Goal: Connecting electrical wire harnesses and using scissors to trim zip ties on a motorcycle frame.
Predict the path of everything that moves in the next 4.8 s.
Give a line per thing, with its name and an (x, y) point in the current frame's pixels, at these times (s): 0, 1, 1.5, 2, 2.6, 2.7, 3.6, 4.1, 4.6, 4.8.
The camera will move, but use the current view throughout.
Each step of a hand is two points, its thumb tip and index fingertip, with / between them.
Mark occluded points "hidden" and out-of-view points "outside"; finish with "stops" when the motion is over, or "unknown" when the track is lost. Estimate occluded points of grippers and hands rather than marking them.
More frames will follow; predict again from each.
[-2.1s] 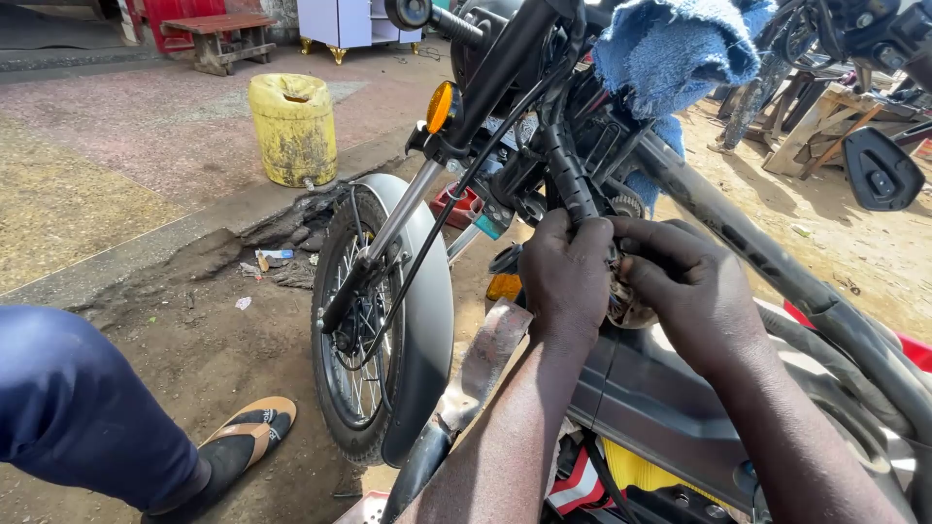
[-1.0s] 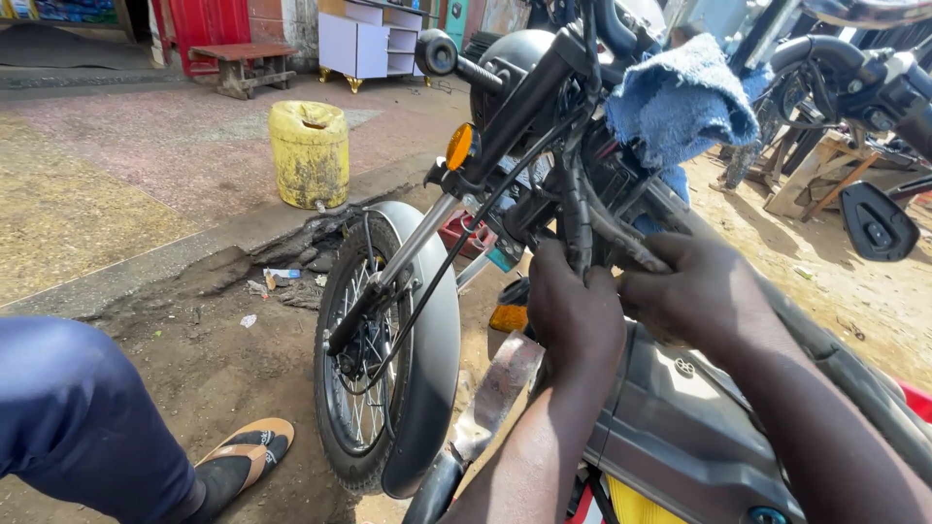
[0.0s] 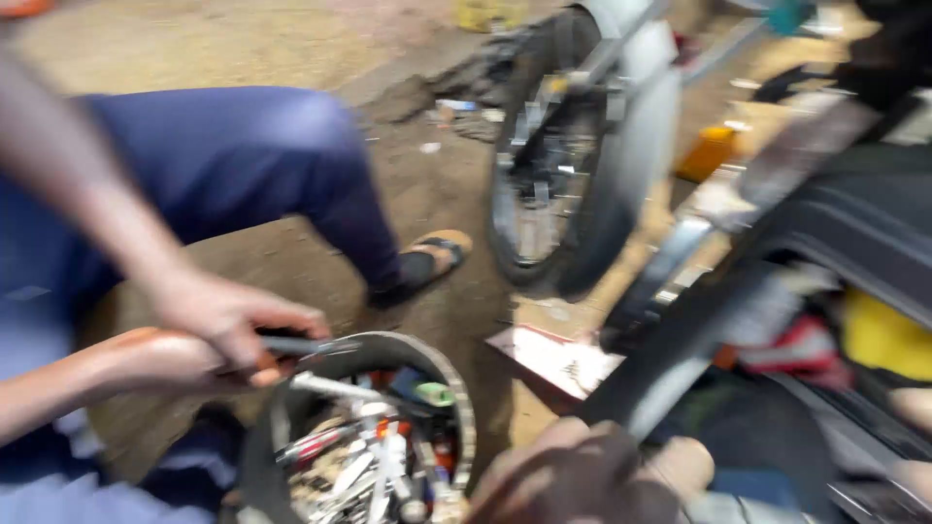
left hand: outside/(712, 446) (734, 154)/(731, 164) unknown
right hand: (775, 370)/(714, 322) outside outside outside outside outside outside outside outside outside

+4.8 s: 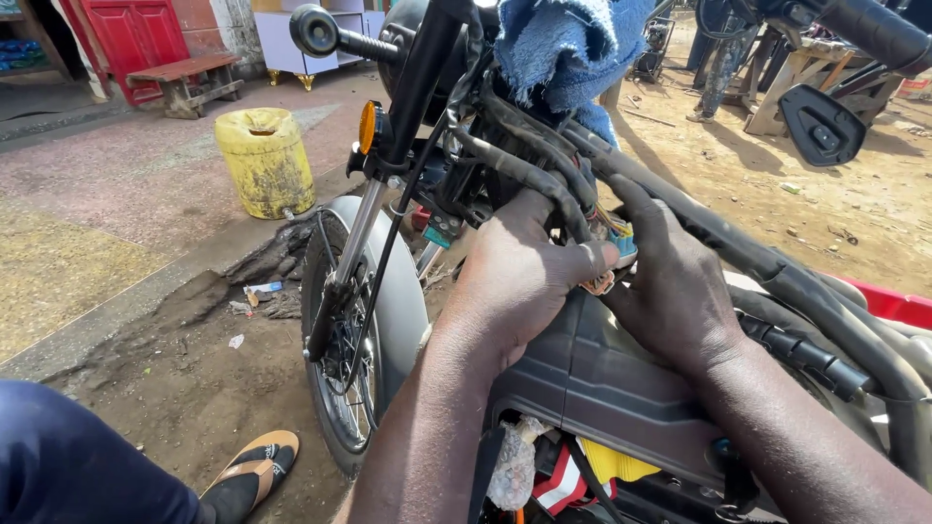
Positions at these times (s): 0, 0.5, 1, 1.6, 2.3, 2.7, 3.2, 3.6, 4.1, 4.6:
wire harness with plastic connectors: (606, 250) (609, 246) (592, 257) (596, 259) (580, 282) (574, 278) (575, 268) (581, 277) (577, 277) (584, 283)
left hand: (613, 250)/(609, 212) (609, 271)/(596, 219) (575, 297)/(568, 223) (568, 278)/(566, 232) (598, 250)/(557, 214) (554, 286)/(538, 248) (545, 276)/(525, 254) (568, 247)/(545, 224) (567, 253)/(546, 228) (587, 229)/(572, 236)
right hand: (592, 275)/(606, 193) (620, 262)/(627, 266) (623, 269)/(596, 212) (647, 213)/(637, 197) (601, 295)/(594, 262) (593, 278)/(578, 232) (630, 245)/(612, 209) (645, 257)/(623, 214) (598, 263)/(595, 241) (603, 259)/(617, 248)

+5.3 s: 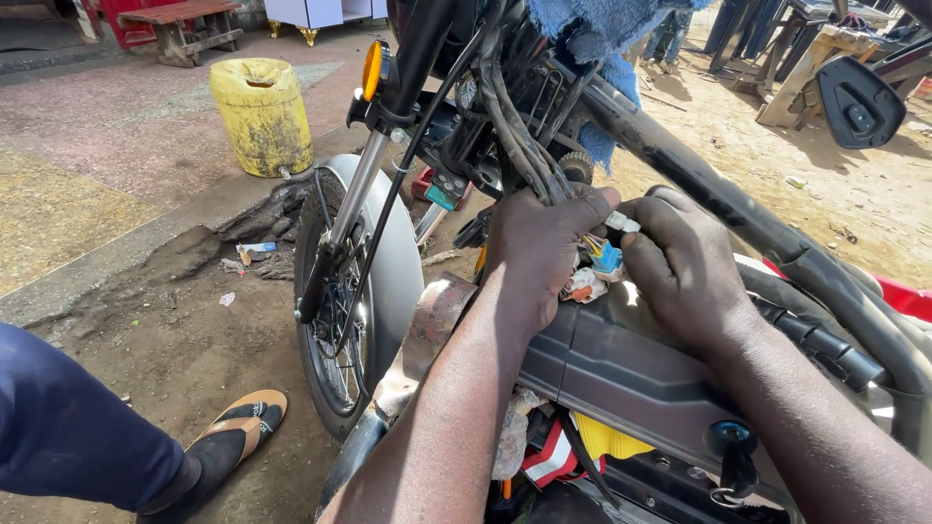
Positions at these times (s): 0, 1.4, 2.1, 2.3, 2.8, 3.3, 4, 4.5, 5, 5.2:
wire harness with plastic connectors: (597, 259) (597, 255) (609, 251) (614, 246) (619, 238) (596, 248) (588, 239) (597, 228) (609, 223) (598, 239)
left hand: (623, 191)/(600, 206) (574, 169)/(574, 193) (541, 192)/(546, 177) (543, 190)/(537, 191) (464, 165)/(458, 94) (542, 223)/(562, 201) (565, 230)/(564, 198) (582, 221)/(578, 198) (582, 265)/(587, 182) (631, 242)/(597, 172)
right hand: (635, 230)/(621, 227) (647, 266)/(622, 246) (616, 246)/(615, 224) (626, 246)/(631, 172) (649, 235)/(644, 182) (609, 248)/(602, 203) (614, 250)/(600, 188) (625, 245)/(612, 175) (672, 185)/(667, 184) (671, 197)/(658, 193)

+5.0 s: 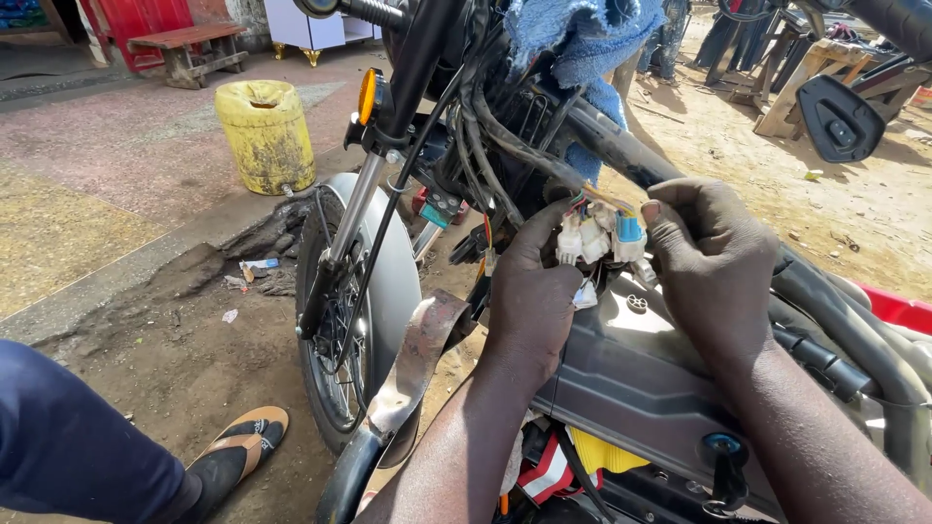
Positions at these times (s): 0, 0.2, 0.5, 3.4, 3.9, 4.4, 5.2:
wire harness with plastic connectors: (597, 240) (585, 257) (602, 258) (608, 219) (603, 229) (594, 247) (602, 256)
metal scissors with grey handles: hidden hidden (748, 362) hidden hidden (761, 386) (714, 352)
left hand: (572, 281)/(575, 200) (616, 259)/(584, 191) (607, 229)/(578, 201) (512, 205)/(562, 215) (515, 201)/(555, 181) (585, 241)/(575, 210) (572, 280)/(556, 264)
right hand: (656, 204)/(651, 202) (655, 215)/(642, 211) (758, 187)/(746, 164) unknown

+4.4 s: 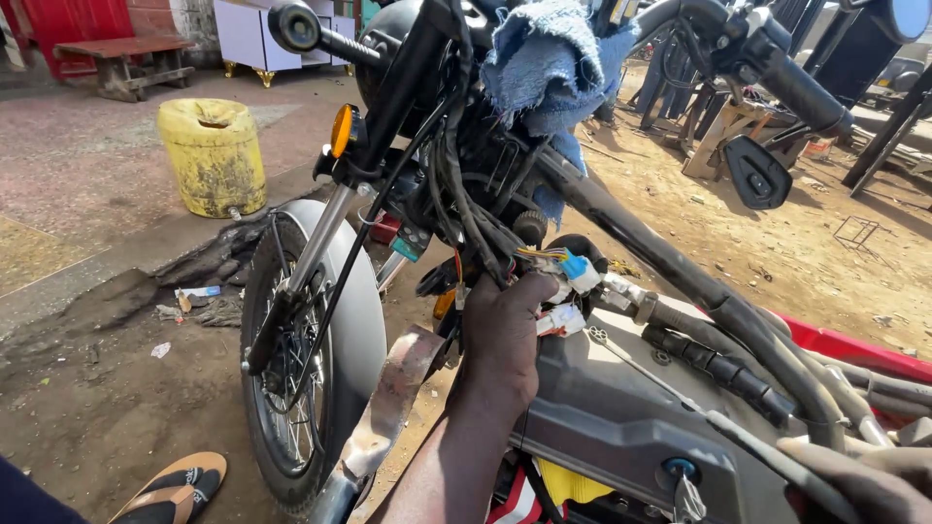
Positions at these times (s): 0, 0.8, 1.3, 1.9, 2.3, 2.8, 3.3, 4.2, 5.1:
wire harness with plastic connectors: (562, 288) (567, 296) (573, 298) (575, 298) (572, 296) (565, 297) (567, 301) (548, 309) (548, 307)
metal scissors with grey handles: (714, 419) (670, 386) hidden hidden hidden hidden hidden hidden hidden
left hand: (554, 283)/(544, 254) (540, 317)/(525, 303) (580, 288)/(559, 256) (595, 241)/(556, 241) (574, 257)/(559, 246) (568, 268)/(550, 244) (540, 279)/(491, 256) (529, 307)/(524, 300) (536, 315)/(522, 306)
right hand: (803, 483)/(791, 443) (694, 467)/(696, 381) (585, 308)/(579, 272) (597, 296)/(608, 243) (604, 283)/(594, 257) (572, 310)/(591, 275) (570, 313)/(591, 279) (549, 329)/(561, 301) (569, 312)/(559, 305)

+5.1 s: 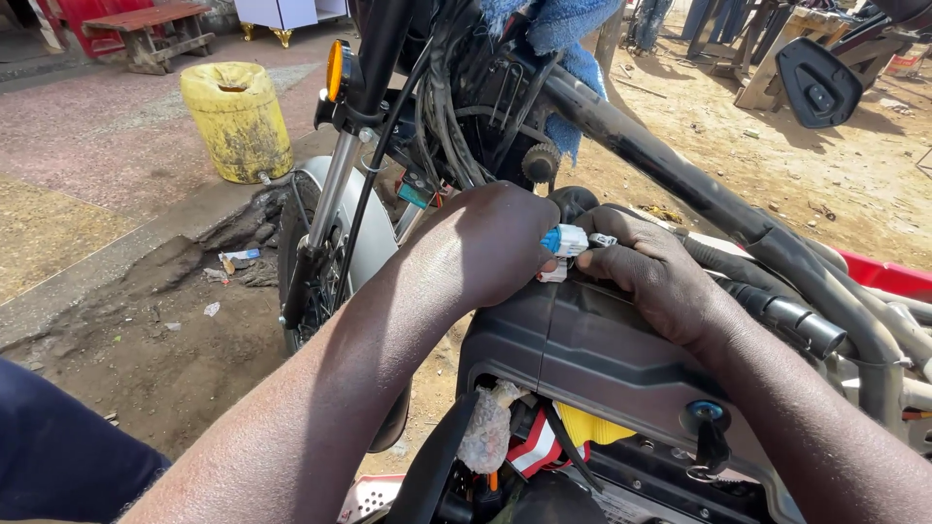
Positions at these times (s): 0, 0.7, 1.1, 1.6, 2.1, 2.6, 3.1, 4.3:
wire harness with plastic connectors: (561, 247) (556, 250) (556, 237) (548, 229) (546, 256) (530, 244) (538, 241) (535, 250)
left hand: (547, 257)/(532, 248) (546, 259)/(528, 247) (539, 246)/(508, 221) (523, 175)/(525, 164) (509, 214)/(548, 221) (526, 146)/(516, 128) (547, 194)/(498, 175) (510, 219)/(526, 242)
right hand: (583, 252)/(574, 246) (582, 252)/(570, 249) (609, 252)/(593, 232) (611, 266)/(583, 240) (576, 260)/(560, 220) (553, 238)/(537, 203) (563, 210)/(552, 192) (562, 234)/(556, 230)

